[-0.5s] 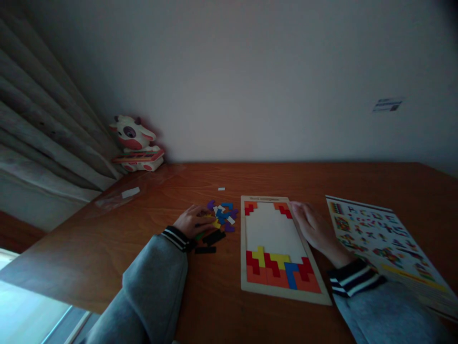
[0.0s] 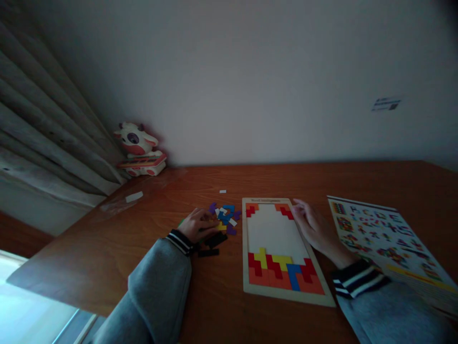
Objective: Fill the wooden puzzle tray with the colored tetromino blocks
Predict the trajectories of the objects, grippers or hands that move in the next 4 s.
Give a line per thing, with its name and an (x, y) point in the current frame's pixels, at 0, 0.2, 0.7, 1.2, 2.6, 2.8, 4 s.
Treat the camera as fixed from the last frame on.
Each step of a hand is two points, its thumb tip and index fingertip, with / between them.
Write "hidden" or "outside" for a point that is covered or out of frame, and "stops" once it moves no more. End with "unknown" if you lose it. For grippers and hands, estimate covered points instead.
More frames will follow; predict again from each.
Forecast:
yellow T-shaped block: (222, 227) (222, 227) (222, 227) (222, 227) (230, 234) (229, 234) (217, 226)
left hand: (217, 230)/(220, 223) (217, 230)/(221, 224) (219, 232)/(225, 227) (219, 230)/(225, 228) (227, 237)/(231, 228) (227, 238)/(230, 225) (222, 228)/(221, 217)

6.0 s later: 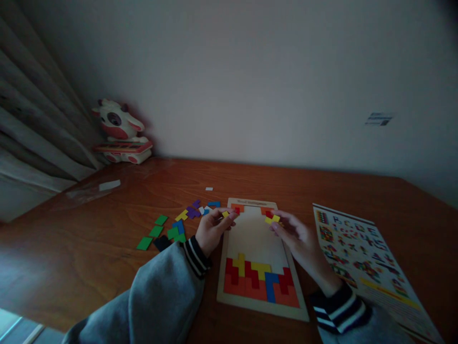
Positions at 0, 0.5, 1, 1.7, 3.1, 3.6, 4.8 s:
yellow T-shaped block: (272, 220) (269, 227) (273, 241) (273, 231) (271, 233) (278, 231) (269, 241)
yellow T-shaped block: (225, 214) (236, 229) hidden hidden (239, 232) (243, 237) (243, 240)
left hand: (237, 215)/(233, 213) (246, 234)/(244, 229) (244, 238)/(249, 234) (244, 239)/(246, 234) (245, 235)/(245, 229) (245, 234)/(247, 229) (245, 237)/(247, 233)
right hand: (274, 223)/(271, 214) (271, 229)/(268, 224) (273, 242)/(274, 237) (277, 230)/(278, 228) (274, 232)/(271, 225) (281, 228)/(275, 224) (271, 248)/(265, 237)

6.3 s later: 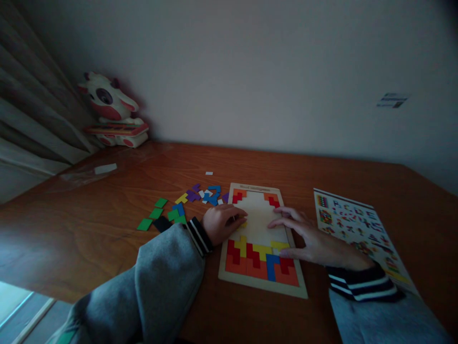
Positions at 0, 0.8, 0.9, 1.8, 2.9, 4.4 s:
yellow T-shaped block: (280, 247) (271, 247) (271, 245) (270, 226) (280, 203) (270, 212)
yellow T-shaped block: (243, 224) (243, 224) (243, 224) (244, 224) (243, 218) (242, 211)
left hand: (245, 219)/(247, 216) (245, 219)/(246, 217) (246, 219)/(246, 216) (245, 219)/(247, 217) (243, 216)/(245, 212) (239, 215)/(245, 206)
right hand: (280, 254)/(270, 229) (270, 242)/(267, 224) (269, 240)/(268, 224) (272, 227)/(272, 222) (284, 208)/(282, 203) (271, 218)/(270, 208)

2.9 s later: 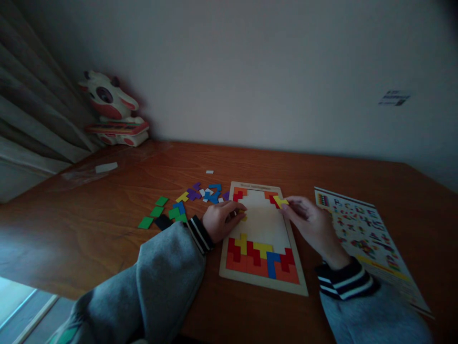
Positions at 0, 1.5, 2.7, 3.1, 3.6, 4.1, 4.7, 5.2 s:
yellow T-shaped block: (281, 202) (270, 211) (269, 205) stops
left hand: (243, 214)/(245, 210) (240, 214)/(245, 204) (240, 215)/(245, 204) (243, 214)/(246, 213) (243, 215)/(246, 211) (250, 218)/(243, 218) (244, 216)/(248, 211) (249, 224)/(250, 221)
right hand: (284, 207)/(283, 202) (271, 216)/(270, 206) (271, 217)/(268, 206) (270, 220)/(265, 213) (270, 220)/(264, 215) stops

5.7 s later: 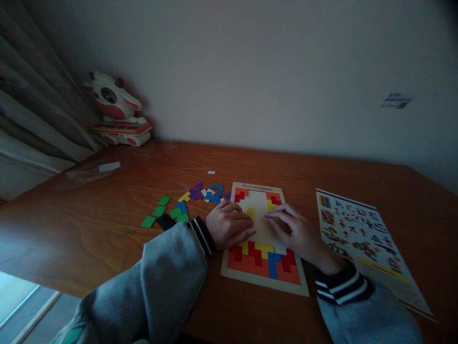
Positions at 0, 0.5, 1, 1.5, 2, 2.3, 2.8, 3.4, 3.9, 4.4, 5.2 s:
yellow T-shaped block: (250, 213) (248, 202) stops
left hand: (253, 231)/(254, 225) (253, 230)/(253, 213) (252, 228)/(250, 212) (252, 227)/(249, 210) (245, 216)/(247, 208) (248, 222)/(251, 211) (244, 213)/(246, 206) (245, 217)/(247, 209) (221, 197)/(213, 185) (226, 204)/(227, 193) (225, 202)/(225, 200)
right hand: (271, 221)/(265, 219) (271, 221)/(264, 219) (271, 221)/(264, 219) (273, 219)/(268, 213) (278, 214)/(272, 209) (275, 216)/(271, 212) (285, 208)/(279, 203) (278, 214)/(272, 208) (278, 215)/(272, 208) (279, 214)/(275, 207) (283, 213)/(277, 206)

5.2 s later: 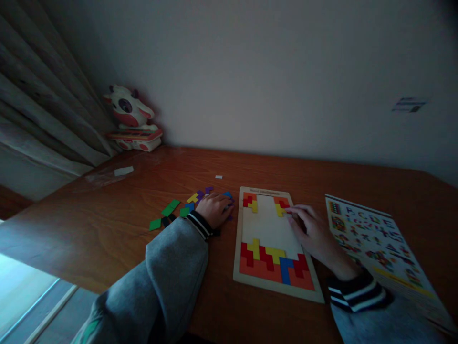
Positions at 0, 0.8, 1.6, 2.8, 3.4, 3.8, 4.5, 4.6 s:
yellow T-shaped block: (192, 198) (192, 198) hidden (208, 194) (207, 191) (219, 200) (252, 223) hidden
left hand: (233, 206)/(233, 204) (234, 209)/(232, 198) (206, 195)/(206, 189) (209, 194)/(210, 192) (208, 192)/(206, 187) (213, 192)/(217, 187) (248, 225)/(250, 223) (254, 233)/(258, 228)
right hand: (291, 218)/(285, 211) (290, 218)/(285, 211) (290, 218)/(285, 212) (289, 219)/(285, 212) (289, 219)/(285, 212) (289, 219)/(285, 212) (279, 227)/(274, 220) (273, 236)/(270, 227)

